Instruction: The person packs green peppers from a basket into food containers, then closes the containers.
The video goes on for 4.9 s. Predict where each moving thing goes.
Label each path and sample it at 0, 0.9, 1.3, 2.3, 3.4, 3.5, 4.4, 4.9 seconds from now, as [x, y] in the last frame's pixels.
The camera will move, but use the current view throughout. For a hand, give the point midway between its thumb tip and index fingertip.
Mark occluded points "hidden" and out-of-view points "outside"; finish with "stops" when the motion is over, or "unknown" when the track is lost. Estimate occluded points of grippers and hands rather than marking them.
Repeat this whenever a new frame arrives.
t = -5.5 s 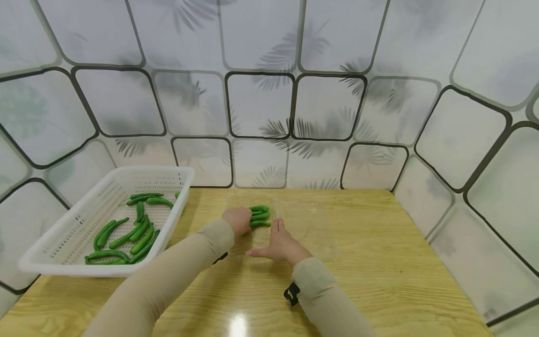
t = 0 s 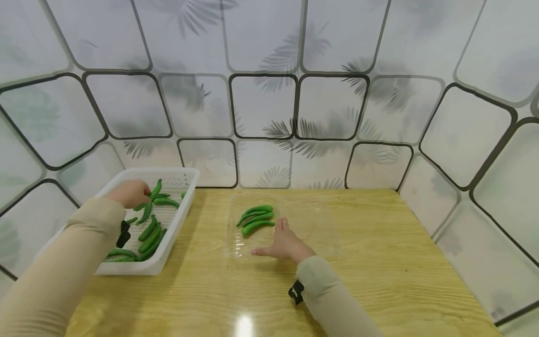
green pepper: [155, 191] [211, 186] [232, 193] [255, 208] [259, 230] [259, 229] [260, 229] [251, 228]
left hand: [148, 203] [205, 196] [226, 204] [249, 219] [250, 231] [249, 231] [250, 236] [245, 217]

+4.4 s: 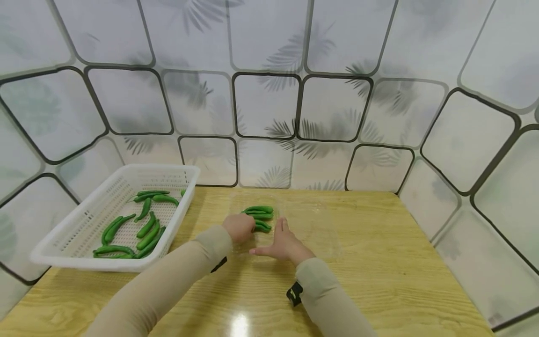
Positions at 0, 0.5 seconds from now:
left hand: [250, 236] [245, 217]

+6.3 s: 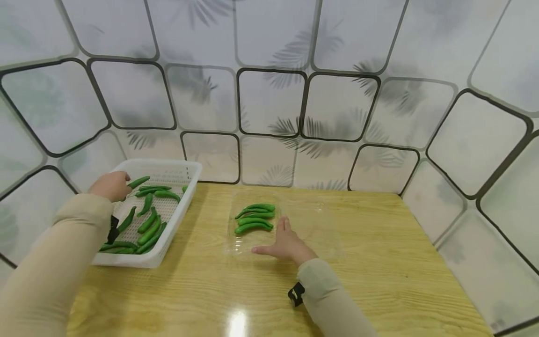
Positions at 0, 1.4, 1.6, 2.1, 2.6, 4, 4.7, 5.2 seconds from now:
green pepper: [137, 183] [213, 177] [220, 180] [243, 194] [256, 210] [262, 230] [260, 231] [255, 231]
left hand: [130, 183] [209, 181] [215, 185] [237, 198] [247, 213] [252, 230] [249, 225] [227, 190]

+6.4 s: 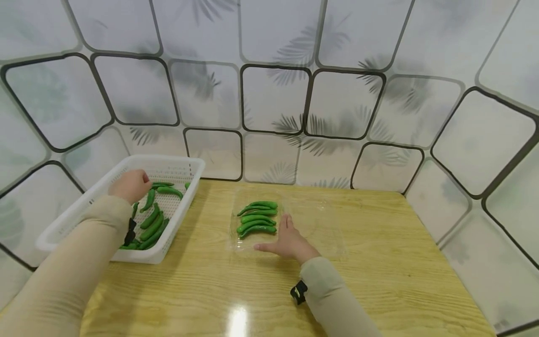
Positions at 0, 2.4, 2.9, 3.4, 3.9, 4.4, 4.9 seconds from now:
green pepper: [135, 210] hidden hidden [160, 181] [188, 173] [214, 178] [239, 190]

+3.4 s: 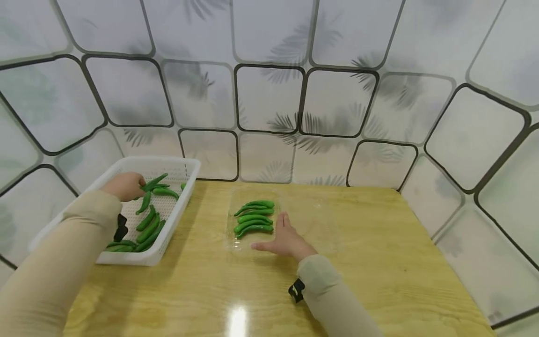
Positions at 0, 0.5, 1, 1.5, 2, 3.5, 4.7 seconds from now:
green pepper: [154, 182] [182, 173] [209, 177] [233, 189] [251, 205] [261, 232] [257, 233]
left hand: [145, 190] [174, 180] [202, 185] [225, 195] [241, 210] [251, 234] [248, 219]

